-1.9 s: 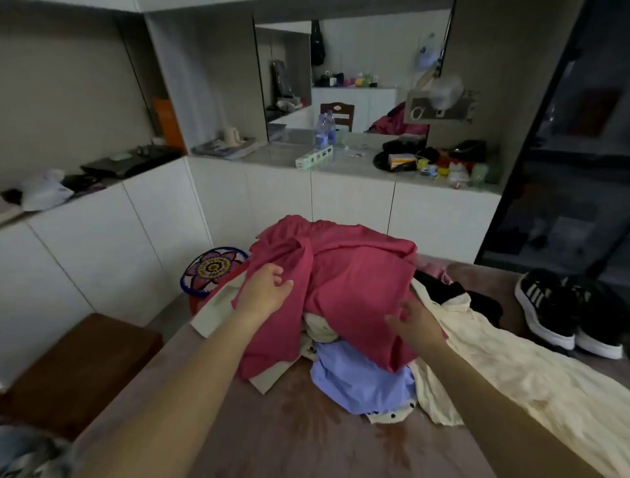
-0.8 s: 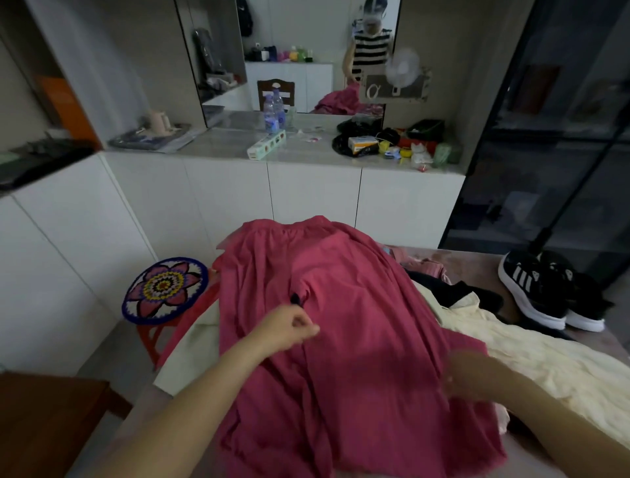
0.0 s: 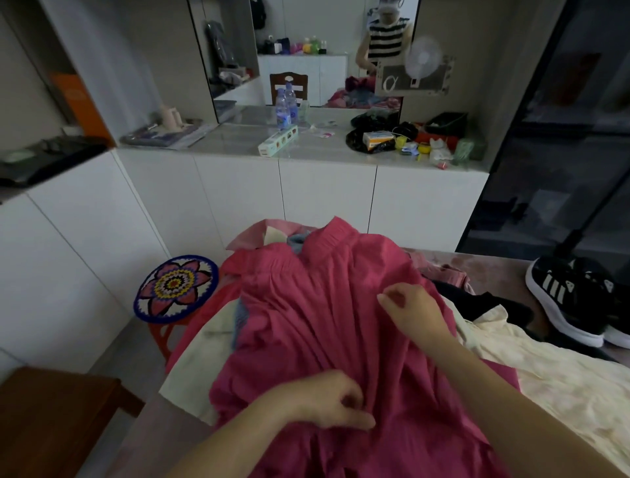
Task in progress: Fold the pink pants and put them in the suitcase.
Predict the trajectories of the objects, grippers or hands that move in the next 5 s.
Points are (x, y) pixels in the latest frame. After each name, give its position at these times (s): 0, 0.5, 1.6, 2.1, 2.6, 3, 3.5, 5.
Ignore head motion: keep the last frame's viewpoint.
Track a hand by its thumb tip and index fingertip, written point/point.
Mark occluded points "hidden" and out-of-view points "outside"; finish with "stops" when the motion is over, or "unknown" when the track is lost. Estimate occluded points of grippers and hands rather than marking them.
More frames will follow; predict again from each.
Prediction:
pink pants: (340, 355) (329, 356) (320, 343) (351, 355) (449, 445) hidden hidden hidden
left hand: (371, 414)/(349, 414) (281, 279)/(242, 271) (236, 246)/(225, 229) (261, 201)/(256, 191) (398, 222)/(396, 209) unknown
right hand: (379, 295)/(383, 295) (346, 322)/(360, 319) (343, 261)/(352, 245) (450, 203)/(453, 196) outside unknown

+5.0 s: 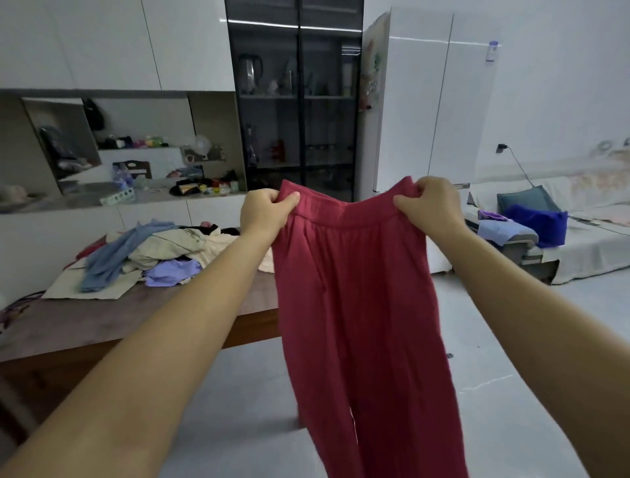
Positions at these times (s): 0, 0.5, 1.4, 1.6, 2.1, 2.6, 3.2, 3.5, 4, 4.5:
pink pants: (364, 340) (346, 324) (290, 306) (279, 295) (238, 274) (209, 275) (151, 220) (203, 230) (239, 252) (243, 264)
left hand: (301, 191)/(293, 211) (343, 208)/(331, 194) (266, 298)/(261, 284) (251, 302)/(252, 295) (193, 292)/(203, 290) (155, 333)/(174, 323) (86, 189)/(98, 192) (166, 216)/(174, 213) (209, 252)/(213, 249) (203, 275)/(210, 261)
right hand: (400, 197)/(413, 209) (350, 184)/(336, 191) (267, 200)/(275, 171) (261, 190)/(268, 162) (250, 166)/(266, 144) (199, 180)/(213, 164) (216, 145)/(233, 146) (260, 177)/(273, 177) (285, 210)/(294, 208) (284, 217)/(289, 215)

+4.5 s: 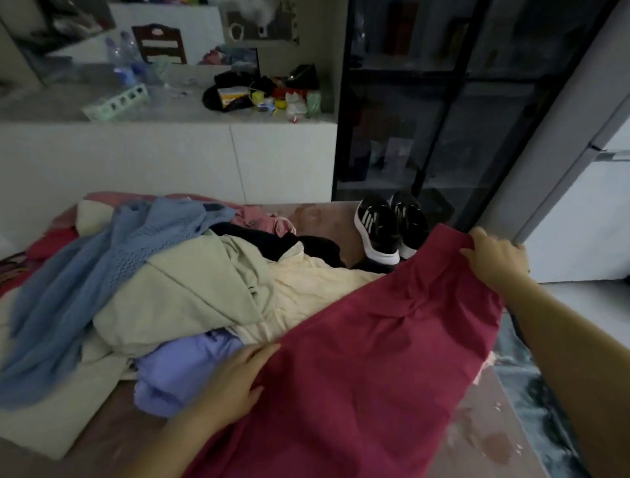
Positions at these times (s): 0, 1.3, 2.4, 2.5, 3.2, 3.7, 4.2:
pink pants: (359, 379) outside outside outside outside outside outside
left hand: (263, 387)/(278, 341) outside outside outside outside outside (62, 420)/(66, 424)
right hand: (464, 247)/(475, 239) outside outside outside outside outside outside

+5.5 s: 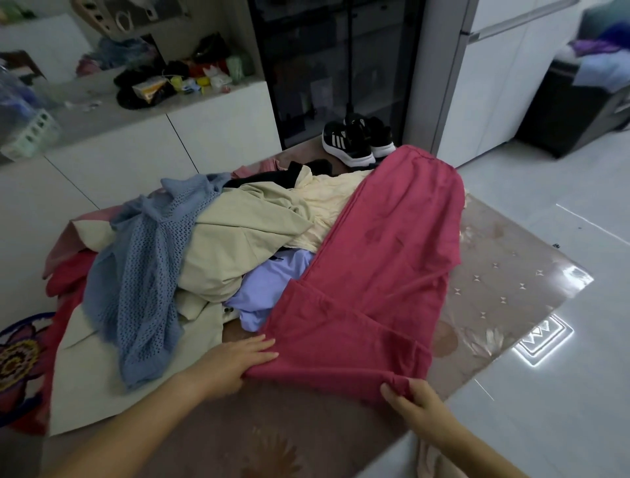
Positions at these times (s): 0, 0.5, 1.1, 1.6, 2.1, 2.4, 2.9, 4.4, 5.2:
pink pants: (374, 286) (369, 299) (381, 290) (384, 287) (383, 284) (391, 297) (408, 270) (410, 283) (421, 257)
left hand: (252, 377)/(283, 344) (223, 371)/(220, 369) (334, 268)/(337, 254) (314, 376)/(341, 316) (277, 336)/(314, 316) (279, 343)/(294, 347) (338, 238)/(358, 230) (336, 311)/(350, 313) (377, 208)/(370, 209)
right hand: (369, 391)/(367, 395) (377, 416)/(377, 420) (446, 324)/(427, 301) (395, 421)/(382, 364) (418, 390)/(391, 361) (462, 390)/(435, 390) (474, 294)/(473, 269) (463, 352)/(438, 327) (485, 227)/(482, 222)

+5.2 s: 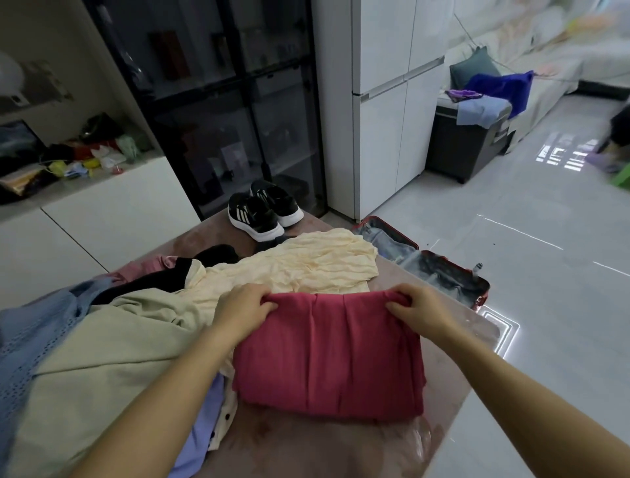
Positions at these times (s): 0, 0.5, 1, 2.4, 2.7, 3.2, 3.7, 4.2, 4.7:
pink pants: (330, 353) (329, 349) (332, 354) (360, 371) (350, 367) (384, 374) (521, 295) (481, 244) (444, 264)
left hand: (276, 301)/(269, 303) (311, 431)/(317, 366) (264, 405)/(301, 367) (284, 336)/(263, 305) (313, 370)/(275, 329) (334, 368)/(325, 333) (482, 297)/(462, 272) (458, 257)/(439, 246) (429, 280)/(412, 273)
right hand: (388, 305)/(384, 300) (348, 428)/(332, 375) (367, 402)/(358, 390) (410, 310)/(416, 297) (383, 354)/(409, 305) (426, 360)/(420, 332) (550, 288)/(535, 266) (499, 236)/(487, 224) (451, 252)/(440, 246)

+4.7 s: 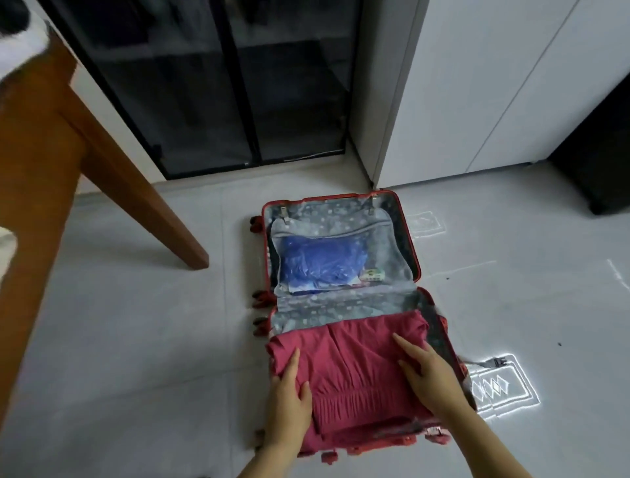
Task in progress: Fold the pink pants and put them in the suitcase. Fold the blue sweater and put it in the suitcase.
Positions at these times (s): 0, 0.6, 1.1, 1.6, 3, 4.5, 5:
pink pants: (354, 379) (323, 331) (322, 333) (326, 331) hidden hidden hidden
left hand: (308, 383)/(293, 347) (298, 334)/(298, 323) (317, 343)/(310, 321) (316, 347)/(302, 327) unknown
right hand: (401, 360)/(392, 332) (353, 325)/(347, 309) (331, 341)/(330, 326) (341, 351)/(340, 327) unknown

